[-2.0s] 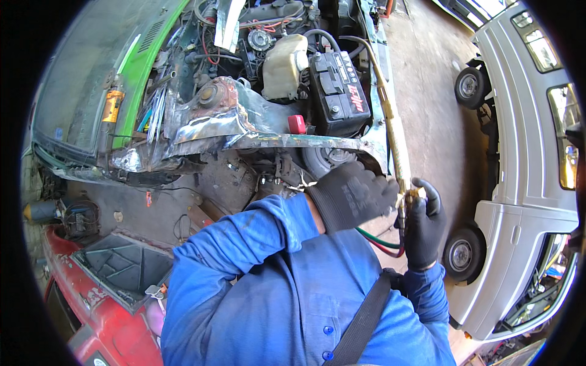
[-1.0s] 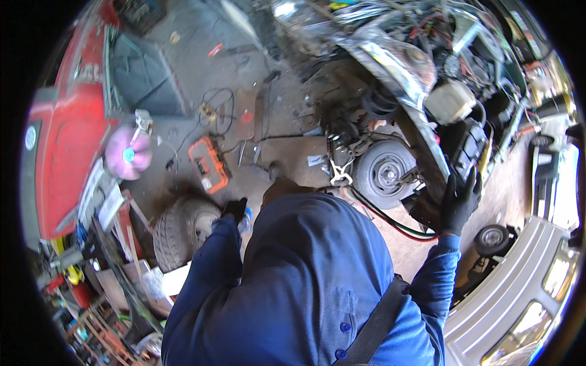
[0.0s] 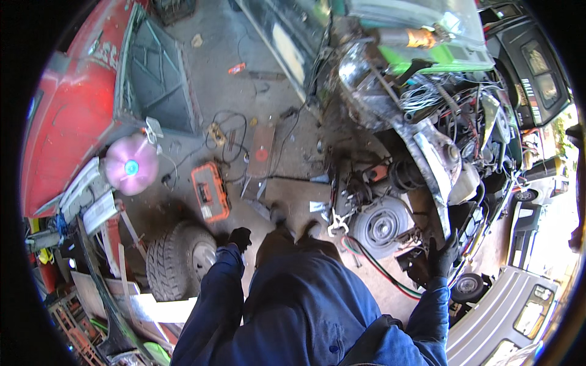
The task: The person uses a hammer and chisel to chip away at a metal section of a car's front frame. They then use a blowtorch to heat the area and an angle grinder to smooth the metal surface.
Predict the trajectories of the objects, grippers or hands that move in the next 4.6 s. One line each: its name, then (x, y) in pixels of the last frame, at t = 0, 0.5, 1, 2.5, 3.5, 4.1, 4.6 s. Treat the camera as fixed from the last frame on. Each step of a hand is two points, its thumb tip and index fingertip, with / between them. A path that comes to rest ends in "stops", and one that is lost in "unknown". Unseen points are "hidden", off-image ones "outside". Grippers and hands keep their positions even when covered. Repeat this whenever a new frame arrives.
brass blowtorch with hoses: (482, 229) (479, 244) stops
orange angle grinder: (415, 38) (415, 38) (410, 38) (343, 114) (395, 235) (384, 290) (370, 286)
gray grinder disc: (447, 29) (447, 29) (442, 32) (399, 69) (431, 161) (449, 276) hidden
metal grinder lock nut: hidden (445, 33) (444, 32) hidden (436, 164) (451, 277) hidden
left hand: (250, 239)/(249, 233) (326, 108)/(320, 94) (378, 53)/(362, 31) (275, 159)/(277, 174) (386, 195)/(395, 176) (363, 264)/(365, 220) (357, 251)/(360, 236)
right hand: (433, 240)/(456, 228) (424, 237)/(451, 227) (425, 241)/(450, 230) (433, 231)/(459, 217) (395, 232)/(365, 212) (378, 265)/(420, 217) (373, 246)/(393, 226)

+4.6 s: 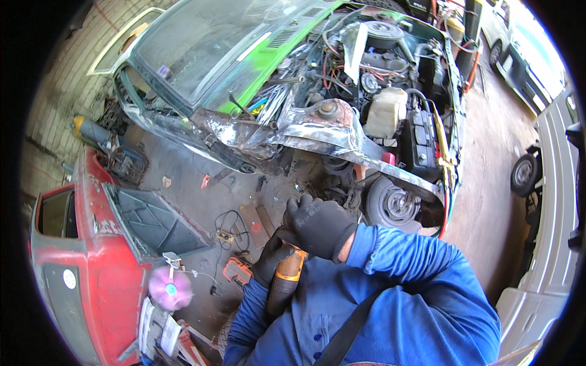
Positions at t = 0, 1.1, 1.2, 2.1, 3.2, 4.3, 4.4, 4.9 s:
orange angle grinder: (288, 267) (278, 273) (276, 277) (284, 284) (292, 271) (264, 285) (261, 284) (258, 288)
gray grinder disc: hidden (283, 230) (282, 232) (297, 238) (307, 230) hidden hidden hidden
metal grinder lock nut: hidden (283, 229) (282, 232) (298, 238) (311, 230) hidden hidden hidden
left hand: (291, 247)/(295, 234) (271, 255)/(289, 242) (271, 257)/(288, 244) (286, 266)/(293, 247) (296, 254)/(298, 237) (263, 273)/(266, 260) (260, 273)/(265, 261) (258, 276)/(259, 266)
right hand: (284, 236)/(296, 210) (312, 191)/(290, 166) (315, 184)/(301, 151) (303, 243)/(294, 210) (313, 235)/(303, 216) (295, 82)/(290, 79) (294, 80)/(289, 77) (263, 134)/(263, 131)

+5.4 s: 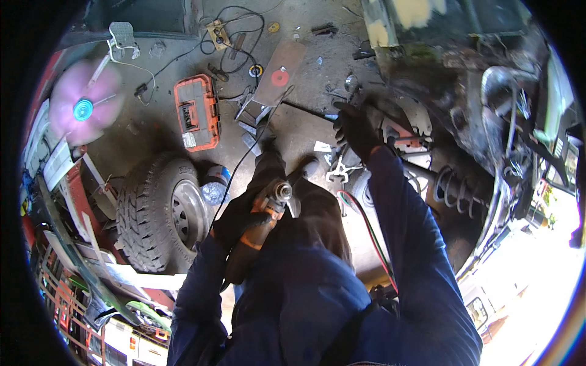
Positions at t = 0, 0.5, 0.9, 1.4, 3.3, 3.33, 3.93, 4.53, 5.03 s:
orange angle grinder: (259, 227) (240, 180) (246, 190) (260, 227) (377, 293) (377, 294) (376, 301) (370, 302) (371, 298)
red grinder disc: (279, 78) (279, 78) (293, 76) (302, 142) (450, 328) (451, 328) (436, 317) (434, 320) (438, 321)
left hand: (268, 218)/(270, 193) (248, 178)/(247, 151) (251, 187)/(247, 161) (271, 220)/(266, 178) (404, 296)/(410, 265) (406, 295)/(413, 263) (402, 303)/(412, 270) stops
right hand: (340, 113)/(331, 111) (292, 84)/(299, 89) (297, 71)/(301, 83) (321, 135)/(322, 142) (424, 310)/(434, 300) (425, 309)/(435, 300) (411, 303)/(428, 298) (409, 308)/(426, 304) (415, 314)/(432, 307)

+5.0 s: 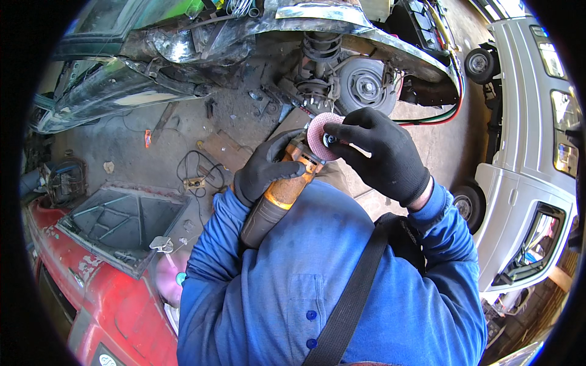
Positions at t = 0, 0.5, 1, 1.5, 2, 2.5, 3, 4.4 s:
orange angle grinder: (284, 190) (281, 188) (283, 186) (285, 185) (283, 184) (284, 182) (288, 178) (466, 32)
red grinder disc: (327, 136) (326, 132) (328, 133) (330, 132) (329, 132) (330, 129) (330, 124) outside
metal grinder lock nut: (329, 139) (328, 133) (331, 133) (333, 132) (332, 133) (330, 129) (334, 124) outside
left hand: (301, 169)/(311, 134) (300, 164)/(310, 131) (303, 162)/(311, 129) (305, 162)/(313, 128) (303, 161)/(313, 129) (305, 158)/(314, 128) (308, 154)/(314, 118) unknown
right hand: (335, 152)/(332, 130) (332, 145)/(337, 125) (332, 158)/(329, 103) (351, 146)/(336, 110) (370, 135)/(347, 123) (370, 135)/(352, 128) (325, 160)/(333, 92) (458, 36)/(452, 22)

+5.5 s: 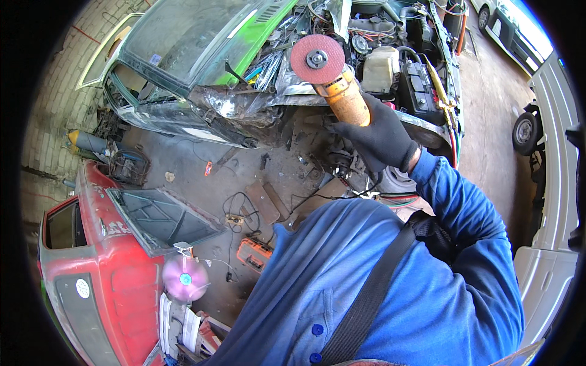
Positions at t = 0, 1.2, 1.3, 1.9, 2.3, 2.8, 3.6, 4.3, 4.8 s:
orange angle grinder: (351, 110) (412, 148) (431, 159) (427, 109) (403, 75) (401, 81) (382, 76) (364, 69) (402, 67)
red grinder disc: (317, 59) (395, 90) (421, 109) (426, 65) (403, 30) (387, 38) (348, 52) (337, 37) (381, 23)
metal grinder lock nut: (316, 59) (394, 91) (423, 111) (428, 64) (404, 28) (387, 36) (347, 52) (336, 36) hidden
left hand: (132, 122)/(120, 89) (54, 198)/(38, 173) (58, 196)/(42, 172) (186, 111)/(182, 85) (388, 137)/(382, 113) (416, 128)/(409, 120) (396, 121)/(396, 126) (372, 179)/(367, 166) (315, 197)/(312, 194)
right hand: (337, 127)/(344, 103) (398, 168)/(407, 135) (414, 174)/(425, 143) (421, 110)/(423, 118) (396, 72)/(400, 78) (415, 65)/(394, 76) (376, 75)/(381, 79) (361, 65)/(363, 78) (401, 53)/(390, 68)

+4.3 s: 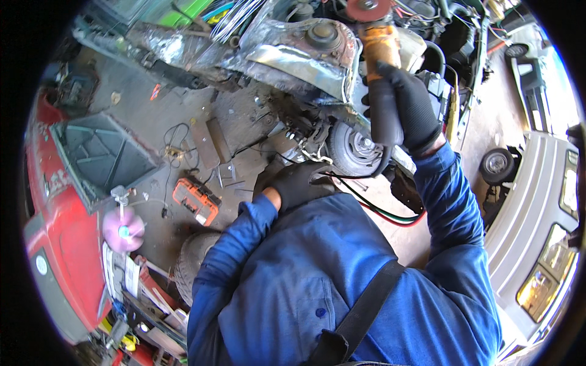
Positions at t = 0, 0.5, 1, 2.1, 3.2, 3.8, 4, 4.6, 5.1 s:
orange angle grinder: (383, 69) (438, 109) (433, 101) (236, 17) (237, 19) (240, 48) (244, 48) (253, 41) (256, 40)
red grinder disc: (368, 6) (454, 39) hidden outside outside (302, 29) (302, 34) (302, 42) (298, 39)
left hand: (328, 191)/(327, 167) (258, 189)/(256, 182) (186, 192)/(189, 171) (219, 26)/(252, 42) (227, 28)/(239, 32) (214, 63)/(243, 53) (208, 67)/(247, 42) (220, 47)/(249, 19) (221, 49)/(248, 20)
right hand: (382, 65)/(373, 76) (450, 95)/(420, 96) (453, 102)/(421, 88) (207, 117)/(213, 80) (253, 130)/(240, 116) (236, 61)/(230, 66) (237, 53)/(233, 54) (239, 47)/(232, 52) (264, 42)/(243, 45)

